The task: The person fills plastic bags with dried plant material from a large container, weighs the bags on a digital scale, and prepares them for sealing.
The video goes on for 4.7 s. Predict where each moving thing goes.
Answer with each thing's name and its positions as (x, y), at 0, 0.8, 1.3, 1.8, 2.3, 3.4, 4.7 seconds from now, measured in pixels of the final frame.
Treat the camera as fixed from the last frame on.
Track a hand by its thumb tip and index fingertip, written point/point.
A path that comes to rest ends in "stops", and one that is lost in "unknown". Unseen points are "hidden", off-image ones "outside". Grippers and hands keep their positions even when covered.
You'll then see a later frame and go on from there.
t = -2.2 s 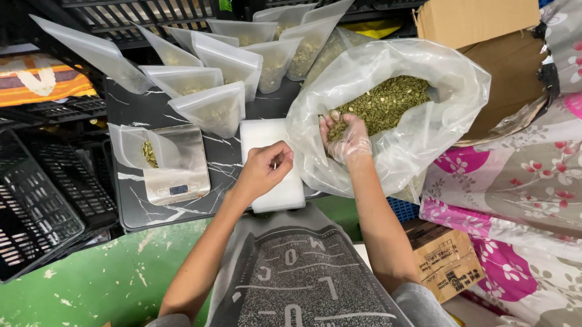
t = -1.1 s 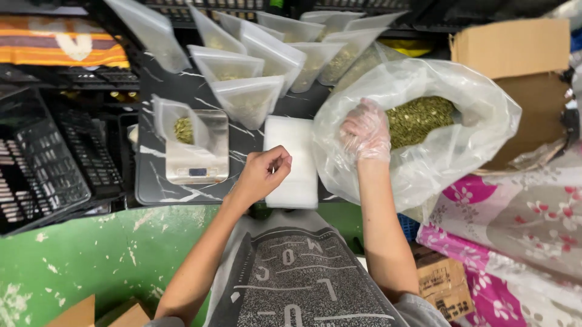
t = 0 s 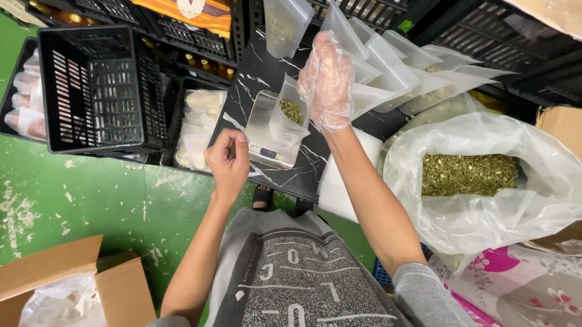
left hand: (240, 135)/(243, 147) (233, 133)/(236, 146) (231, 129)/(233, 143) stops
right hand: (319, 37)/(327, 68) (319, 40)/(322, 73) (338, 37)/(332, 68) (336, 36)/(335, 65) (343, 38)/(334, 52) (327, 29)/(326, 70) (327, 31)/(323, 73)

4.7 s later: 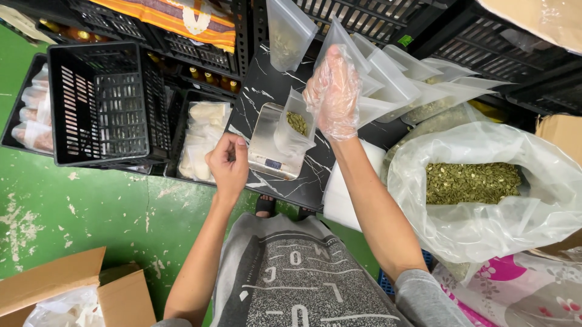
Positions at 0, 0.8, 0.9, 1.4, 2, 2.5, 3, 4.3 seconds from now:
left hand: (240, 138)/(243, 152) (240, 138)/(242, 152) (240, 137)/(242, 152) (237, 137)/(241, 151) (239, 139)/(241, 154) (239, 140)/(241, 154) (272, 103)/(277, 81) (275, 92)/(255, 69)
right hand: (333, 48)/(329, 87) (329, 49)/(328, 81) (330, 49)/(332, 80) (328, 51)/(322, 90) (333, 54)/(336, 88) (336, 56)/(336, 93) (350, 86)/(343, 103) (311, 123)/(316, 129)

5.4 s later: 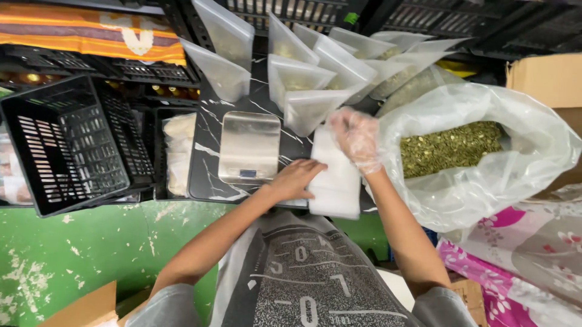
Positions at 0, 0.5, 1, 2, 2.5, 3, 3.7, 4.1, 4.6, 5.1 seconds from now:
translucent plastic pouch: hidden (334, 155) (320, 153) (332, 169) (330, 148) (337, 150) (332, 162) (347, 163) (360, 170) (361, 175)
left hand: (311, 193)/(324, 168) (311, 171)/(318, 162) (323, 164)/(319, 161) (341, 181)/(343, 183) (348, 185)/(345, 192) (338, 179)/(339, 193) (352, 189)/(342, 192) (382, 206)/(373, 206) (306, 165)/(307, 156) (307, 164)/(306, 151)
right hand: (332, 116)/(331, 122) (323, 164)/(330, 169) (322, 165)/(317, 151) (346, 195)/(340, 192) (329, 185)/(335, 186) (347, 176)/(342, 168) (333, 156)/(316, 159) (335, 140)/(320, 139) (355, 149)/(338, 152) (362, 156)/(337, 161)

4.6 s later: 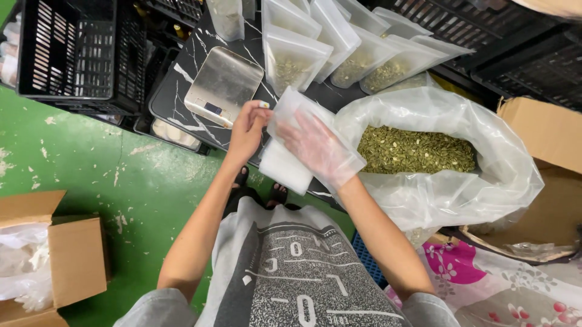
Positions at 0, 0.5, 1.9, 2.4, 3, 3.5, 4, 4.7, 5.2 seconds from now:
translucent plastic pouch: (314, 138) (311, 141) (295, 123) (345, 140) (347, 124) (337, 116) (318, 103) (338, 113) (338, 118)
left hand: (263, 114)/(268, 106) (263, 111)/(267, 98) (248, 99)/(248, 107) (354, 166)/(390, 120) (350, 157)/(358, 100) (347, 135)/(355, 92) (343, 150)/(380, 110) (358, 157)/(395, 117) (361, 160)/(394, 120)
right hand: (314, 113)/(296, 109) (317, 121)/(291, 116) (316, 143)/(307, 112) (367, 148)/(366, 143) (367, 140)/(372, 127) (367, 111)/(361, 122) (408, 150)/(400, 141) (446, 140)/(424, 141) (447, 140)/(427, 143)

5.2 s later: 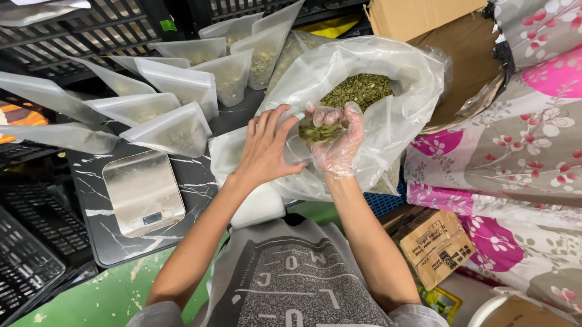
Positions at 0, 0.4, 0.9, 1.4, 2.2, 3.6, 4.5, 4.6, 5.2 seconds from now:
translucent plastic pouch: (255, 153) (256, 152) (248, 145) (255, 149) (250, 152) (260, 147) (171, 165) (143, 175) (91, 199)
left hand: (302, 164)/(297, 119) (301, 165)/(291, 119) (275, 166)/(236, 120) (280, 169)/(247, 122) (288, 170)/(283, 116) (300, 164)/(293, 114) (209, 174)/(126, 155) (185, 176)/(95, 168) (126, 214)/(21, 209)
right hand: (349, 106)/(335, 121) (347, 102)/(337, 108) (286, 124)/(294, 130) (276, 125)/(284, 133) (335, 99)/(335, 106) (343, 101)/(335, 106) (282, 96)/(274, 96) (224, 99)/(216, 106) (114, 134)/(108, 142)

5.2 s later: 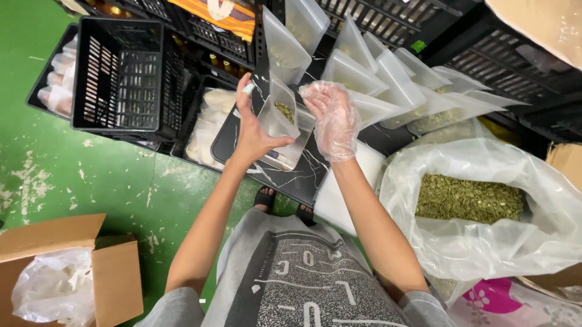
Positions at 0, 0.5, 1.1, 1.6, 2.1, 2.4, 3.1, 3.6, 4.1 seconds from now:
left hand: (297, 142)/(251, 84) (223, 121)/(235, 127) (357, 165)/(355, 173) (390, 178)/(385, 186) (382, 169)/(376, 180) (385, 169)/(378, 181) (371, 170)/(366, 181) (368, 175)/(364, 168) (302, 142)/(261, 71)
right hand: (334, 87)/(318, 86) (331, 88)/(315, 88) (465, 171)/(462, 172) (416, 175)/(406, 185) (425, 182)/(411, 192) (465, 191)/(463, 189) (467, 184)/(460, 204) (456, 154)/(452, 174) (385, 87)/(387, 114)

